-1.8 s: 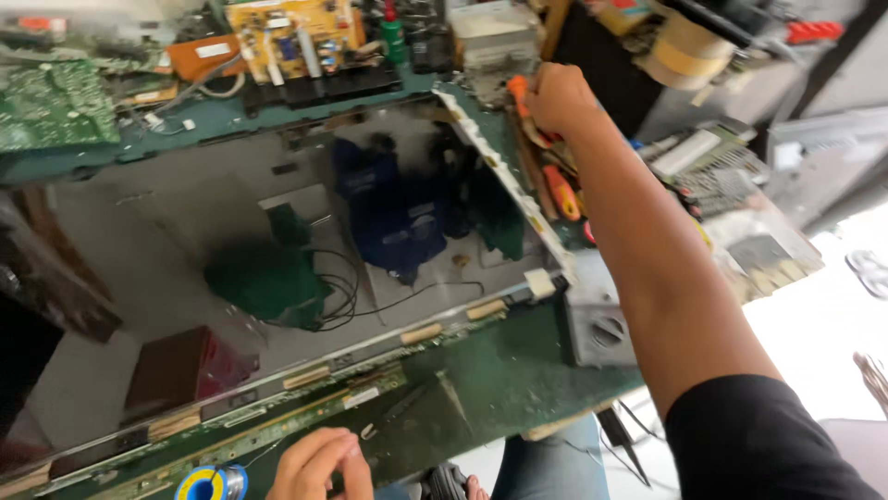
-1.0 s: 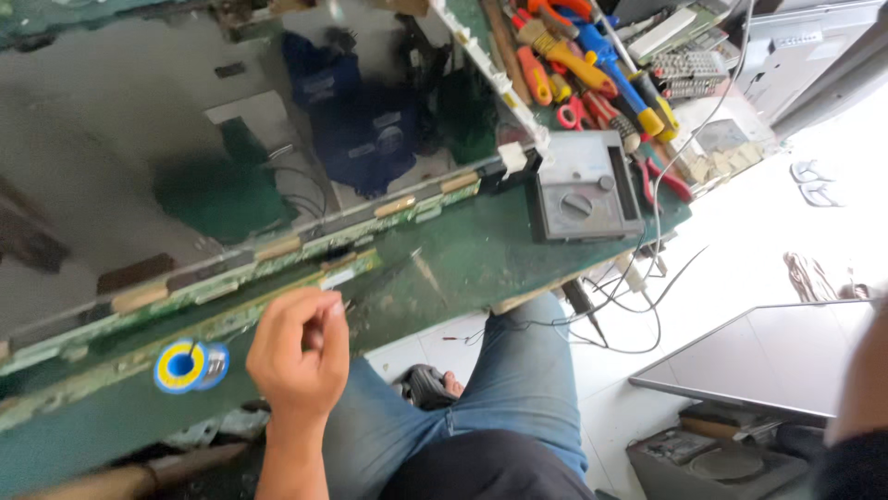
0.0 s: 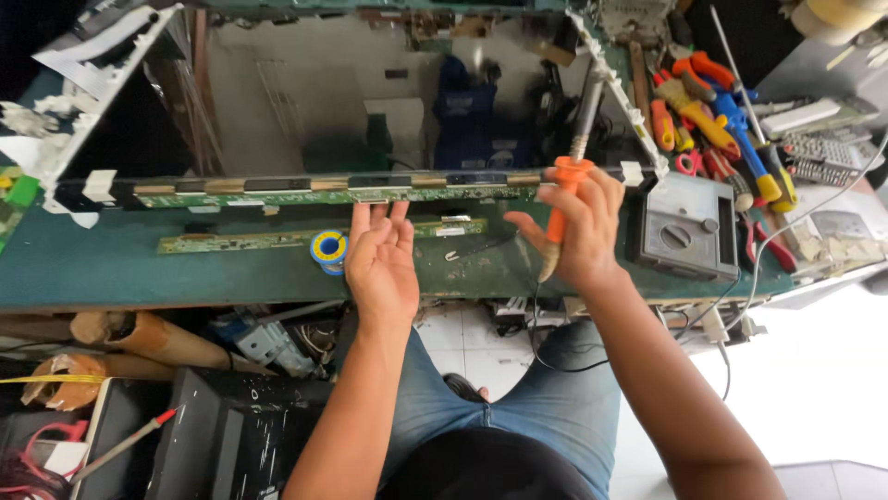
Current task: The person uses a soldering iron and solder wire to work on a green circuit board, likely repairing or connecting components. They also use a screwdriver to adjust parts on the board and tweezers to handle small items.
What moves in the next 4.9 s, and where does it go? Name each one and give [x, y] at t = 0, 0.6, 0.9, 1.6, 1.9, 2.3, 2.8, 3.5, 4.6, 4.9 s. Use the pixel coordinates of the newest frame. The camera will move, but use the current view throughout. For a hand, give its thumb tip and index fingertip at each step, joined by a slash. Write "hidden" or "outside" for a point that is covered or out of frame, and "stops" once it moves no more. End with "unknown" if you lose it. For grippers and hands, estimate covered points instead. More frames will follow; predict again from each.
orange-handled soldering iron: [570, 169] [500, 137] [511, 149] [493, 131] [495, 125] [485, 147] [482, 152] [487, 151] [737, 301] [643, 284]
blue and yellow solder wire spool: [330, 251] [330, 251] [330, 251] [330, 251] [330, 251] [330, 251] [330, 251] [330, 251] [342, 268] [499, 309]
LCD panel with attached green circuit board: [364, 104] [360, 98] [349, 87] [362, 89] [365, 85] [375, 98] [377, 105] [379, 103] [429, 195] [429, 195]
left hand: [387, 227]/[365, 193] [390, 218]/[361, 170] [391, 207]/[362, 162] [395, 214]/[361, 174] [423, 205]/[388, 172] [458, 217]/[439, 210] [437, 219]/[430, 214] [418, 227]/[406, 202] [370, 265]/[338, 251] [534, 301]/[530, 292]
right hand: [512, 212]/[544, 191] [457, 185]/[474, 156] [446, 181]/[475, 159] [439, 176]/[459, 146] [439, 174]/[462, 142] [443, 191]/[454, 160] [442, 197]/[452, 162] [442, 198]/[456, 164] [745, 363]/[750, 332] [584, 347]/[635, 316]

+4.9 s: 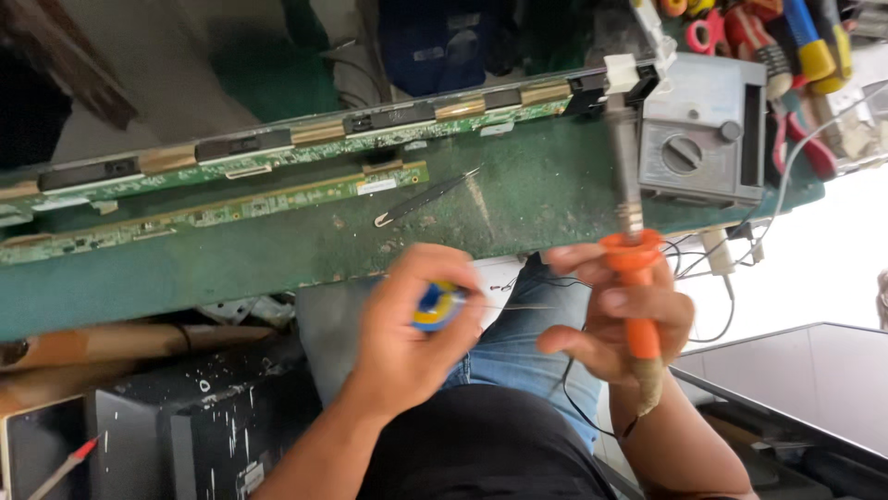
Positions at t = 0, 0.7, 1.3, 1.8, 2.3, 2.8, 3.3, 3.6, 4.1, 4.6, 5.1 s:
orange-handled soldering iron: [633, 251] [690, 181] [609, 183] [596, 178] [619, 156] [627, 136] [626, 136] [629, 136] [629, 134] [626, 134] [613, 145]
blue and yellow solder wire spool: [436, 304] [407, 206] [419, 204] [420, 202] [420, 200] stops
left hand: [478, 296]/[470, 286] [440, 167]/[438, 171] [437, 158]/[438, 162] [436, 157]/[439, 161] [432, 157]/[436, 161] [431, 154]/[437, 160] stops
right hand: [552, 339]/[620, 301] [749, 233]/[719, 188] [633, 189]/[639, 190] [618, 185]/[635, 180] [647, 152]/[648, 154] [655, 130]/[651, 141] [655, 131]/[653, 130] [656, 129]/[651, 132] [659, 128]/[657, 128] [656, 130]/[655, 128] [637, 142]/[648, 139]

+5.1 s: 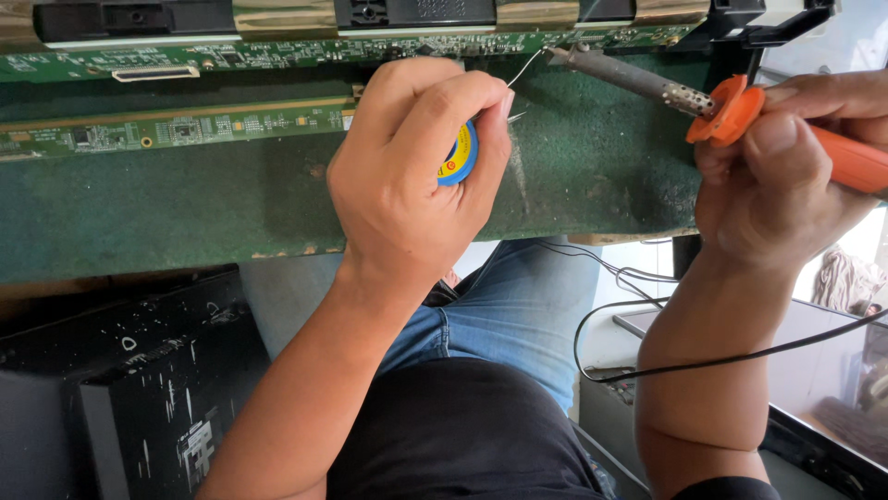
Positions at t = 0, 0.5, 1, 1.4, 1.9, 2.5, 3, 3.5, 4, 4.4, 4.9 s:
orange-handled soldering iron: [727, 112] [725, 111] [724, 112] [721, 122] [711, 130] [678, 167] [661, 178] stops
blue and yellow solder wire spool: [457, 153] [455, 151] [456, 152] [458, 149] [463, 147] [467, 146] [433, 190] [145, 180] stops
black tweezers: [518, 117] [518, 117] [518, 117] [518, 117] [518, 117] [518, 117] [518, 117] [518, 117] [489, 140] [500, 109] [511, 79]
left hand: [485, 85]/[497, 99] [480, 84]/[495, 96] [480, 83]/[496, 100] [477, 84]/[492, 100] [477, 79]/[497, 98] [479, 76]/[504, 93] [485, 135]/[465, 135] [220, 155]/[154, 154] [476, 144]/[462, 144] [474, 110]/[483, 98] [478, 83]/[492, 76]
right hand: [778, 116]/[778, 111] [773, 113]/[779, 111] [773, 117]/[781, 114] [767, 123]/[781, 120] [752, 139]/[766, 127] [704, 197]/[715, 178] [681, 211]/[698, 197] [681, 205]/[686, 190] [690, 203]/[700, 187] [687, 202]/[692, 183] [683, 204]/[689, 188]

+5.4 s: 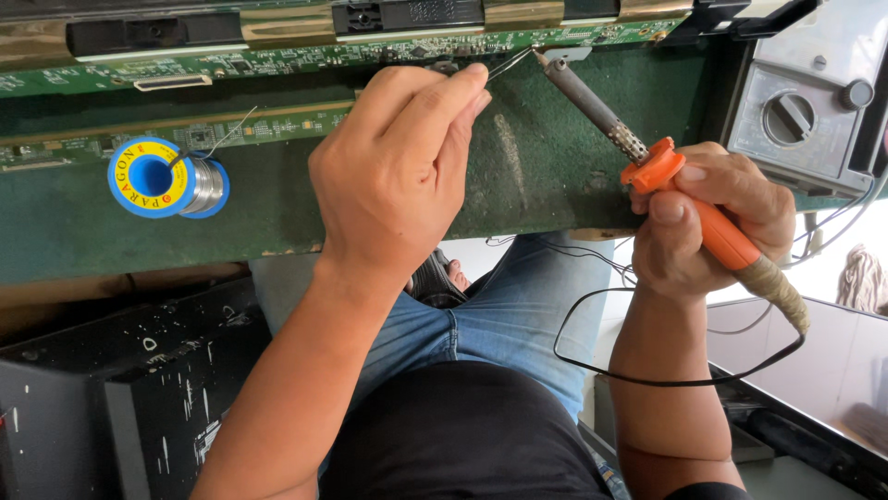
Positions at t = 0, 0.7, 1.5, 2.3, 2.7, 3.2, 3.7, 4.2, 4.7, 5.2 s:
orange-handled soldering iron: [653, 167] [657, 163] [675, 149] [703, 118] [716, 101] [727, 92] [732, 88] [730, 85] [721, 96] [692, 128]
left hand: [468, 83]/[477, 76] [450, 84]/[480, 68] [443, 84]/[478, 75] [460, 79]/[473, 73] [449, 86]/[473, 66] [453, 84]/[473, 70] [451, 75]/[475, 68] [447, 72]/[480, 66] [445, 70]/[477, 63] [433, 60]/[480, 57]
right hand: [672, 197]/[679, 180] [675, 195]/[680, 178] [707, 170]/[715, 153] [748, 121]/[756, 117] [766, 98]/[776, 94] [775, 91]/[773, 85] [781, 86]/[782, 78] [782, 83]/[789, 69] [766, 97]/[785, 87] [732, 133]/[740, 130]

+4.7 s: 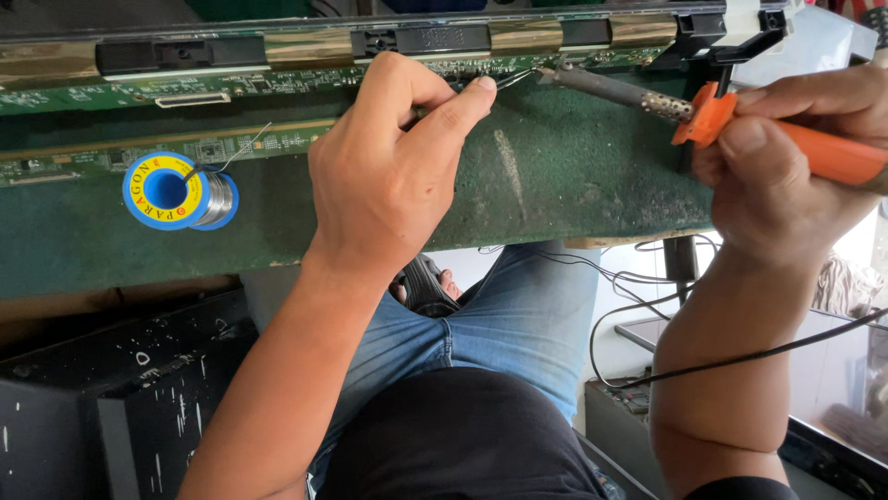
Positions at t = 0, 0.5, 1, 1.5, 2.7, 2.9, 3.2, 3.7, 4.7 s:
orange-handled soldering iron: [705, 115] [680, 144] [669, 152] stops
black tweezers: [497, 85] [500, 81] [499, 82] [498, 83] [499, 87] [492, 99] [498, 103] [502, 97] [502, 86]
left hand: [453, 90]/[485, 85] [442, 80]/[488, 79] [445, 83]/[488, 80] [443, 85]/[489, 84] [472, 96]/[488, 83] [471, 103]/[482, 85] [481, 106]/[483, 97] [486, 100]/[486, 93] [449, 77]/[493, 76]
right hand: [746, 118]/[762, 108] [716, 149]/[723, 147] [702, 165]/[709, 159] [692, 180]/[697, 167] [696, 175]/[700, 167] stops

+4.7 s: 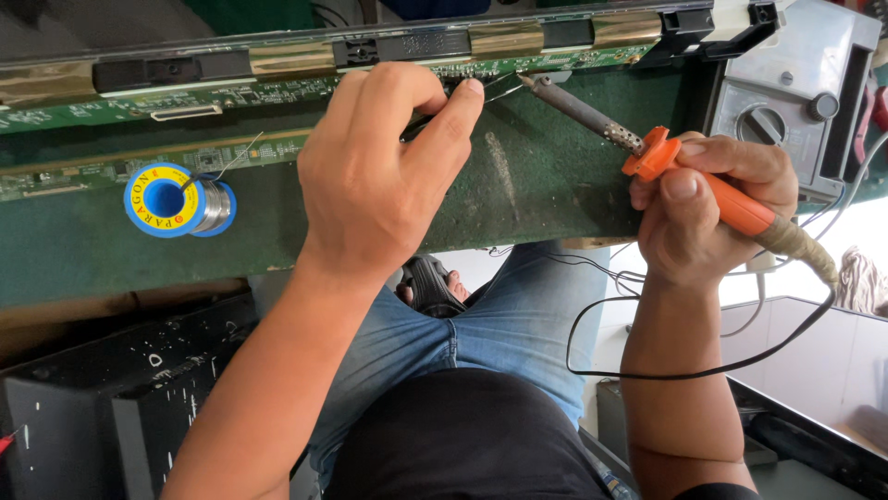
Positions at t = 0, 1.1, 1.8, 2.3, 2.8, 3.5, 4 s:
left hand: [432, 85]/[472, 84] [436, 77]/[472, 87] [434, 78]/[471, 87] [458, 98]/[478, 93] [450, 95]/[471, 93] [445, 90]/[472, 92] [437, 89]/[472, 93]

